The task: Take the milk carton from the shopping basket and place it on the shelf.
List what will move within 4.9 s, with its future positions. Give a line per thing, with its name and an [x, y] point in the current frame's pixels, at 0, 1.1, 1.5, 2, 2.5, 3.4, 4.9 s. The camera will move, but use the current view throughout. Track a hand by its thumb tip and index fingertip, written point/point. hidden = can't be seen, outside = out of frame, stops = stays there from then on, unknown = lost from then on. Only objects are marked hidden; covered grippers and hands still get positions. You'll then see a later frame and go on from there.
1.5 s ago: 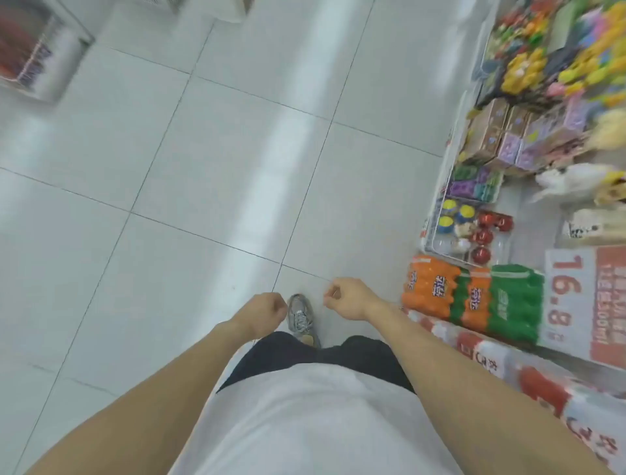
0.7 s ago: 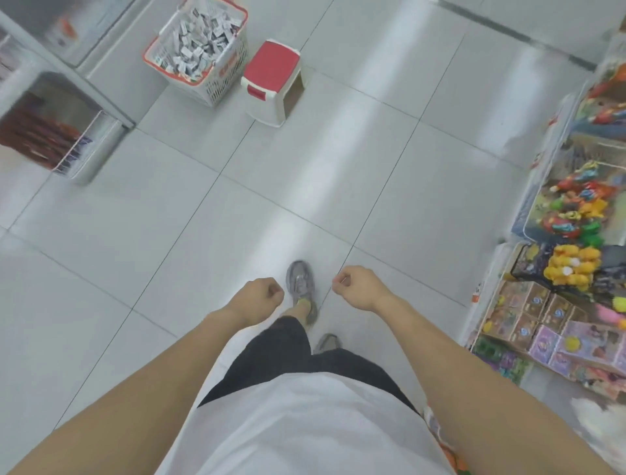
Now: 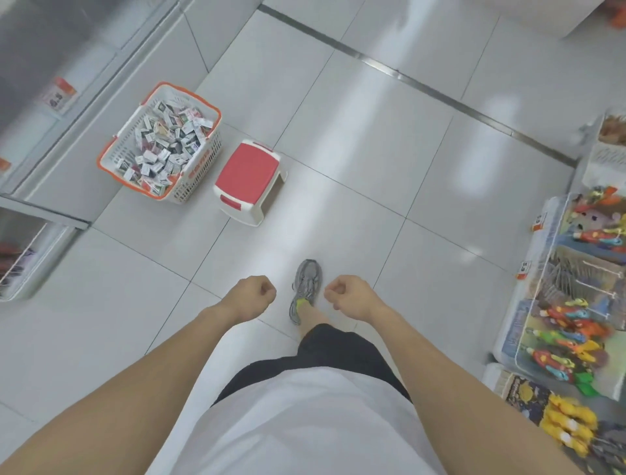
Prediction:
peach juice carton: hidden hidden hidden hidden hidden [173, 99] [11, 82]
orange juice carton: hidden hidden hidden hidden hidden [169, 116] [27, 128]
left hand: [271, 292]/[273, 299] outside outside outside [144, 99]/[147, 101] [170, 112]/[163, 114] [22, 104]/[21, 109]
right hand: [327, 292]/[327, 295] outside outside outside [161, 82]/[157, 79] [177, 98]/[172, 93] [24, 77]/[16, 69]

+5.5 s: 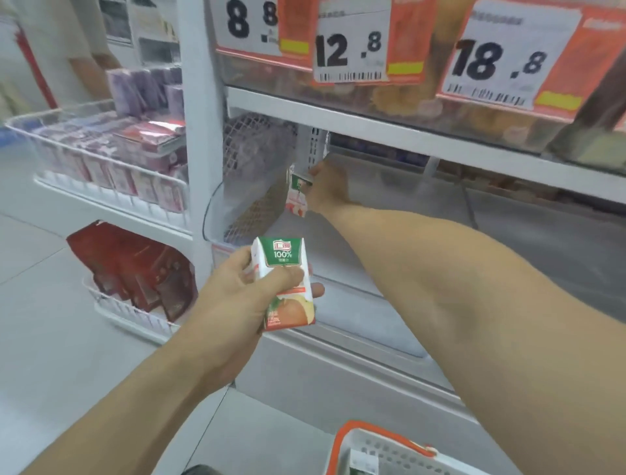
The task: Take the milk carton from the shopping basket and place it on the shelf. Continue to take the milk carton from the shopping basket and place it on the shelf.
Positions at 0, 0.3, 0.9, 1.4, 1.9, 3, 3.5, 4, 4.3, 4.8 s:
orange juice carton: [284, 283] [283, 267] [542, 407] outside [471, 245] stops
peach juice carton: hidden hidden hidden hidden hidden hidden outside outside outside [613, 438]
left hand: [297, 274]/[294, 255] [296, 260]/[296, 242] [596, 358]/[538, 336] outside [533, 361]/[490, 246] outside outside outside outside outside
right hand: [309, 187]/[309, 177] [307, 191]/[310, 179] [600, 394]/[571, 375] outside [477, 236]/[485, 222] outside outside outside outside outside

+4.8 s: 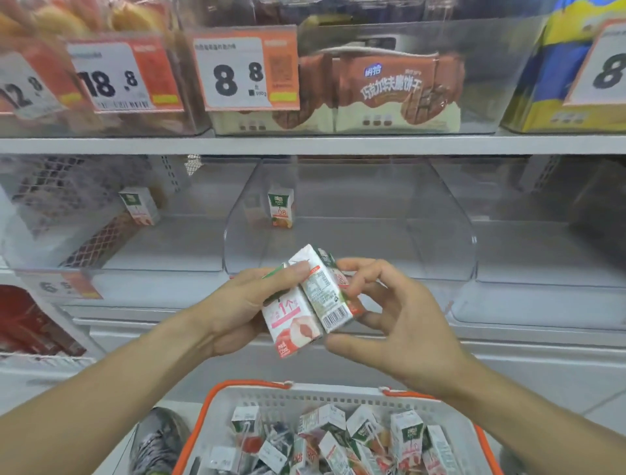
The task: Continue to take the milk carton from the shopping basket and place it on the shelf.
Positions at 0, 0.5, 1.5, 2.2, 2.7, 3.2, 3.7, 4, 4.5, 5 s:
peach juice carton: [290, 315] [262, 342] [220, 322] [144, 303] [118, 210] [126, 216] stops
orange juice carton: [328, 287] [322, 332] [276, 216] stops
left hand: [314, 275]/[323, 288] [295, 314]/[312, 315] [222, 311]/[224, 294] [143, 278]/[152, 241] [93, 277]/[85, 275] [95, 279]/[86, 274] [240, 365]/[253, 340] outside outside [272, 466]/outside
right hand: [328, 340]/[352, 305] [329, 323]/[307, 286] [280, 213]/[283, 194] [153, 286]/[156, 272] [122, 213]/[126, 194] [124, 208]/[128, 194] [270, 409]/[260, 411] outside outside outside

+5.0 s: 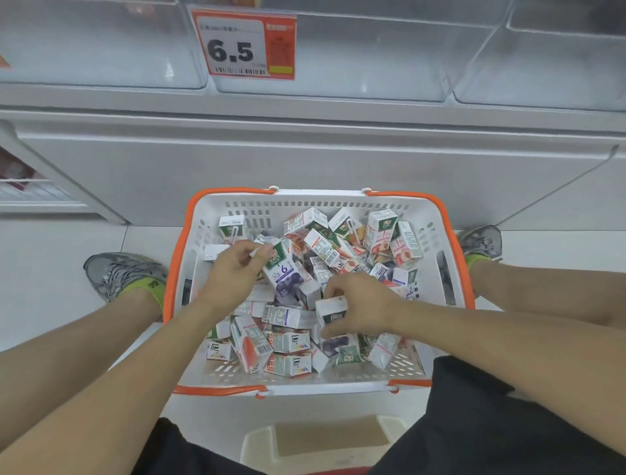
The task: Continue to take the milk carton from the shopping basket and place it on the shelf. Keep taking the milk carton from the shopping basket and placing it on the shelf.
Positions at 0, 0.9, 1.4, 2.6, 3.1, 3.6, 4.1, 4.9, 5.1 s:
blueberry juice carton: [335, 326] [354, 231] [398, 223] outside outside outside stops
blueberry juice carton: [284, 269] [321, 233] [378, 263] outside outside outside hidden hidden hidden
left hand: [269, 243]/[269, 254] [328, 201]/[348, 213] [430, 239]/[400, 229] [448, 55]/[411, 44] [435, 52]/[414, 51] [441, 50]/[421, 49] [434, 50]/[444, 18] [347, 263]/[313, 222] [345, 266]/[323, 228]
right hand: [321, 333]/[329, 303] [371, 223]/[373, 205] [398, 206]/[401, 195] outside outside [461, 4]/outside [550, 41]/[548, 31] [399, 246]/[384, 208] [392, 237]/[387, 213]

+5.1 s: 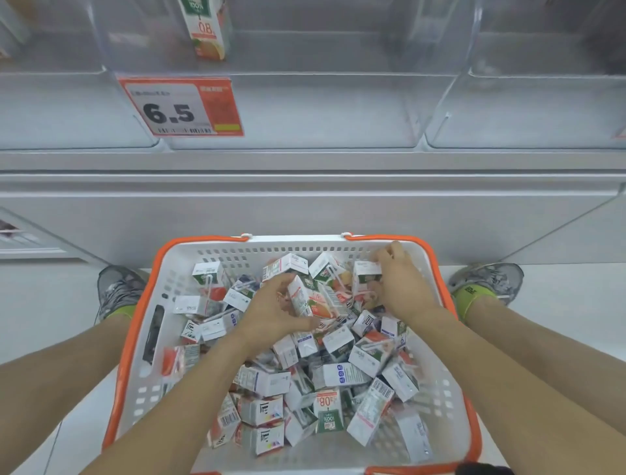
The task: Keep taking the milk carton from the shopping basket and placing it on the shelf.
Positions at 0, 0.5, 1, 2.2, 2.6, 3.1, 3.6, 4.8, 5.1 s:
peach juice carton: [366, 282] [368, 281] [349, 303] outside outside outside stops
orange juice carton: [308, 299] [304, 296] [310, 309] outside outside outside outside [194, 30] [195, 32]
left hand: [319, 323]/[299, 277] [312, 287]/[304, 267] [337, 318]/[328, 291] outside outside outside outside [160, 90]/outside [140, 86]/outside
right hand: [377, 284]/[370, 257] [375, 282]/[383, 266] [358, 286]/[360, 280] outside outside outside outside [204, 50]/outside [227, 1]/outside

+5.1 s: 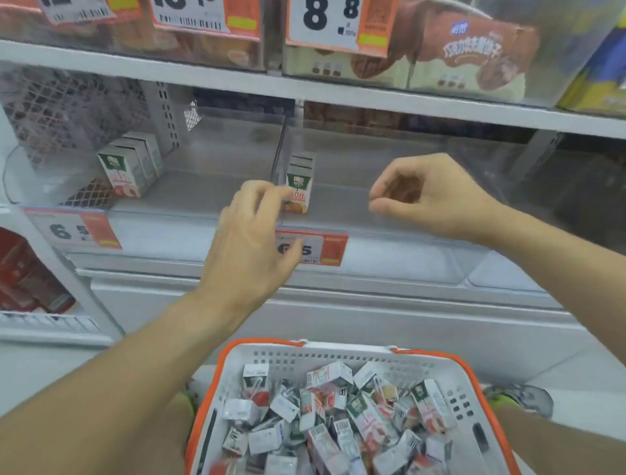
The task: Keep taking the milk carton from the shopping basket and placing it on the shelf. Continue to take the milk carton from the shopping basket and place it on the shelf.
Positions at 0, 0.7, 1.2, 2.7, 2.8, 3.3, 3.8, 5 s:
peach juice carton: hidden hidden hidden [396, 310] [405, 319] [484, 352] [491, 293] [373, 311]
blueberry juice carton: hidden hidden [355, 461] [453, 275] [452, 279] [543, 331] [506, 201] [513, 205]
left hand: [299, 243]/[292, 197] outside/[321, 444] [324, 463]/[335, 435] [415, 298]/[406, 296] [431, 293]/[415, 303] [520, 334]/[497, 321] [517, 312]/[476, 273] [392, 314]/[369, 230]
right hand: [372, 208]/[376, 203] outside/[371, 454] [356, 437]/[331, 418] [454, 301]/[431, 285] [446, 311]/[422, 288] [524, 319]/[504, 296] [513, 210]/[520, 192] [392, 297]/[385, 279]

